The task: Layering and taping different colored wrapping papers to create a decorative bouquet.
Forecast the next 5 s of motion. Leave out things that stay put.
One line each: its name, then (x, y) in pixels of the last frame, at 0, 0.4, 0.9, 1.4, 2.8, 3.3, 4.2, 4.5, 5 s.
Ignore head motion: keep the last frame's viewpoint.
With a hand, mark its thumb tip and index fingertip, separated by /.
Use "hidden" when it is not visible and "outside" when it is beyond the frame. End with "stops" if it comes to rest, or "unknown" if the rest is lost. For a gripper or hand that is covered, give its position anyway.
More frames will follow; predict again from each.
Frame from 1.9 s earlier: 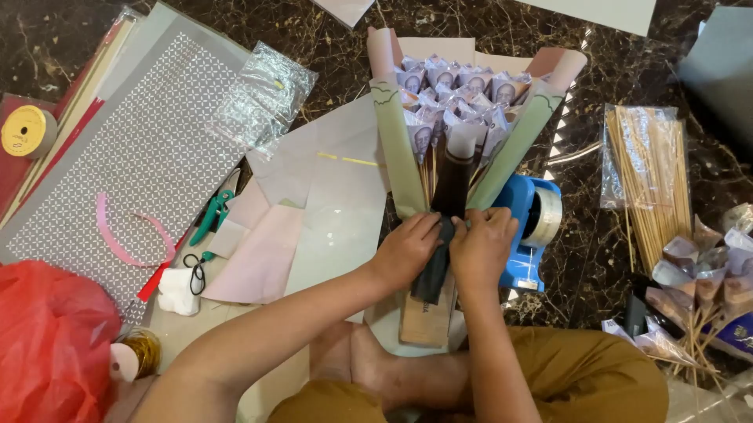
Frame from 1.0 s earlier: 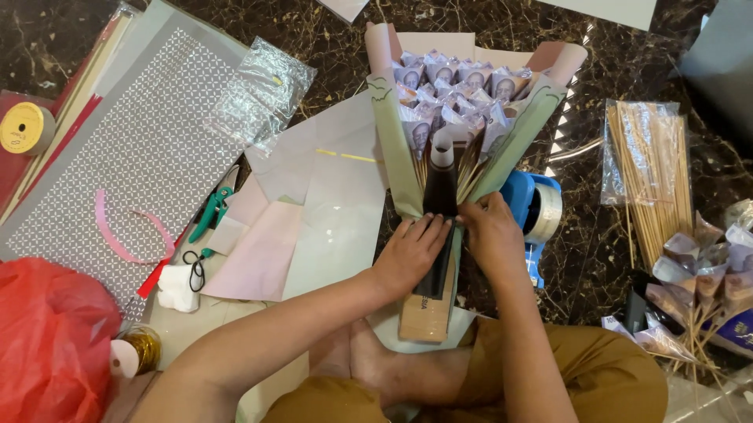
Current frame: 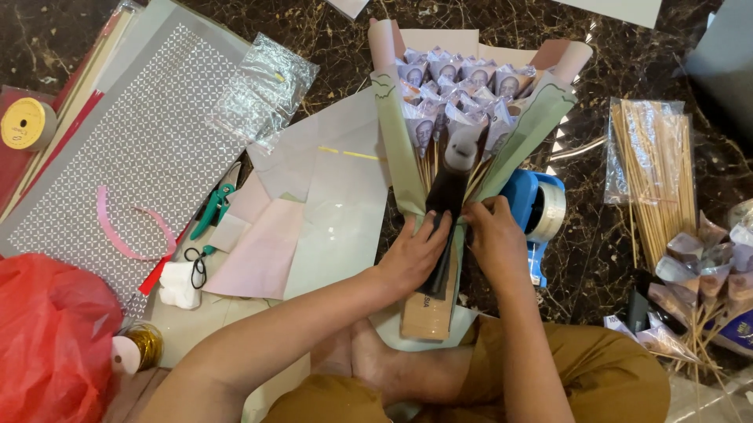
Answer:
left hand: (439, 242)/(449, 221) (449, 248)/(449, 221) (446, 252)/(443, 225) (445, 252)/(443, 224) (439, 258)/(439, 234) (438, 259)/(448, 226) stops
right hand: (471, 217)/(465, 216) (469, 217)/(462, 213) (451, 234)/(451, 222) (456, 242)/(451, 217) (553, 279)/(575, 263) (545, 270)/(555, 258) (534, 273)/(563, 256) (511, 261)/(555, 249) (474, 140)/(466, 120)

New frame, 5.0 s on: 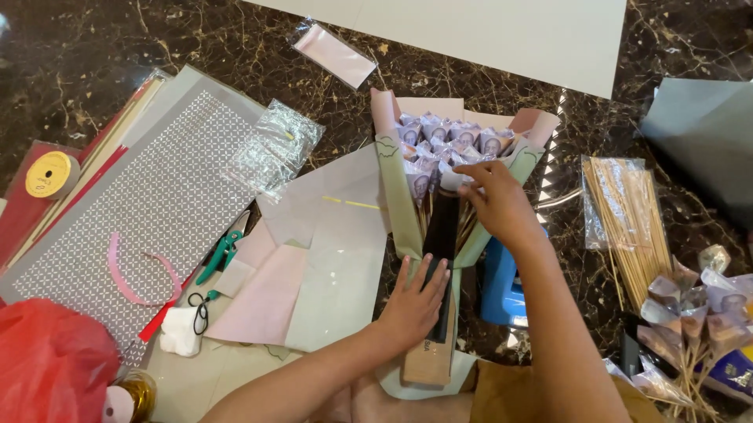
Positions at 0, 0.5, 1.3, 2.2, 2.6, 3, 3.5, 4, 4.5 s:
right hand: (465, 190)/(457, 173) (458, 182)/(465, 179) (457, 185)/(457, 180) (456, 183)/(446, 173) (456, 181)/(449, 160) (471, 182)/(473, 147) (485, 325)/(484, 312) (488, 274)/(485, 277) (486, 284)/(485, 288)

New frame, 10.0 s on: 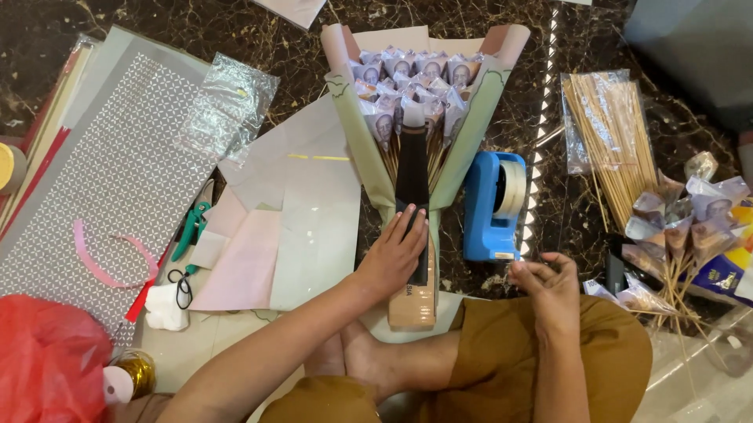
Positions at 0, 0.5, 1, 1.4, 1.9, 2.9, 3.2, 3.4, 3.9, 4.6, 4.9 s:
right hand: (518, 265)/(549, 255) (503, 268)/(538, 265) (465, 260)/(482, 247) (436, 221)/(449, 207) (433, 218)/(454, 201) (438, 228)/(452, 223) (495, 246)/(517, 235) (515, 243)/(544, 230) (512, 245)/(551, 230) (507, 268)/(535, 251) (486, 279)/(515, 263)

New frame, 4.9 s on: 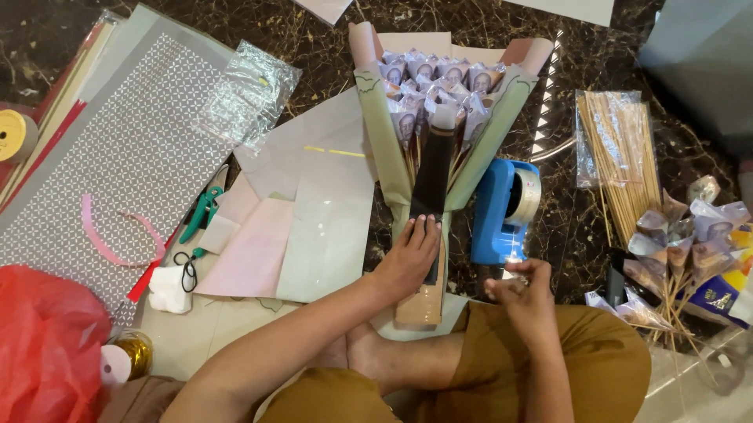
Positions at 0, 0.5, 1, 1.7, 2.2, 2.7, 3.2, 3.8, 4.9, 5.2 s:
left hand: (429, 253)/(440, 225) (431, 255)/(431, 238) (428, 257)/(436, 237) (423, 257)/(431, 238) (382, 260)/(389, 244) (392, 267)/(400, 251) (427, 266)/(434, 250) (428, 263)/(441, 238) (425, 273)/(436, 242) (423, 263)/(433, 242)
right hand: (495, 284)/(524, 270) (410, 212)/(407, 201) (402, 205)/(394, 190) (402, 209)/(396, 204) (401, 207)/(394, 208) (405, 210)/(398, 214) (405, 211)/(404, 206) (414, 221)/(426, 216) (416, 220)/(442, 211) (417, 218)/(455, 212)

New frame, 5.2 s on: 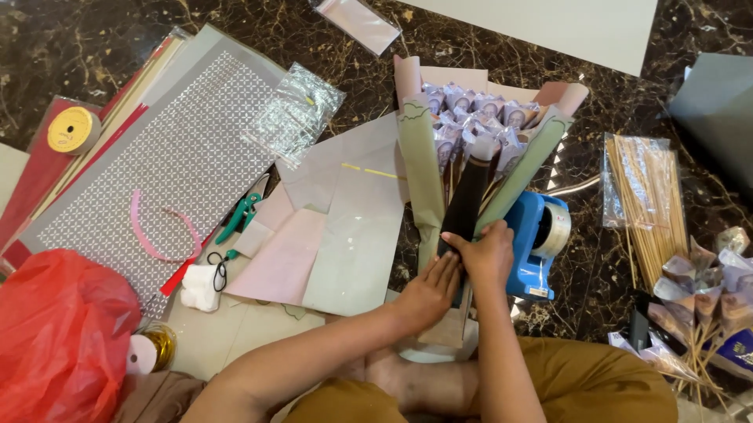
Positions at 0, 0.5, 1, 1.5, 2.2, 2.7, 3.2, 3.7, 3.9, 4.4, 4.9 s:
pale gold-edged wrapping sheet: (355, 241) (355, 241) (358, 243) (369, 257) (404, 269) (392, 268) (394, 272) (396, 271) (390, 270) (408, 250) (413, 273)
left hand: (450, 284)/(462, 263) (380, 285)/(386, 264) (329, 253)/(312, 245) (327, 264)/(336, 257) (376, 265)/(353, 288) (374, 278)/(389, 271) (395, 287)/(415, 262) (378, 265)/(387, 252) (370, 262)/(377, 254) (388, 276)/(388, 245) (414, 292)/(402, 243)
right hand: (447, 239)/(486, 237) (476, 284)/(487, 287) (359, 307)/(395, 272) (357, 296)/(362, 275) (396, 329)/(414, 304) (388, 340)/(387, 306) (393, 323)/(409, 285) (382, 332)/(426, 288) (376, 333)/(409, 292) (382, 316)/(409, 278) (419, 326)/(435, 278)

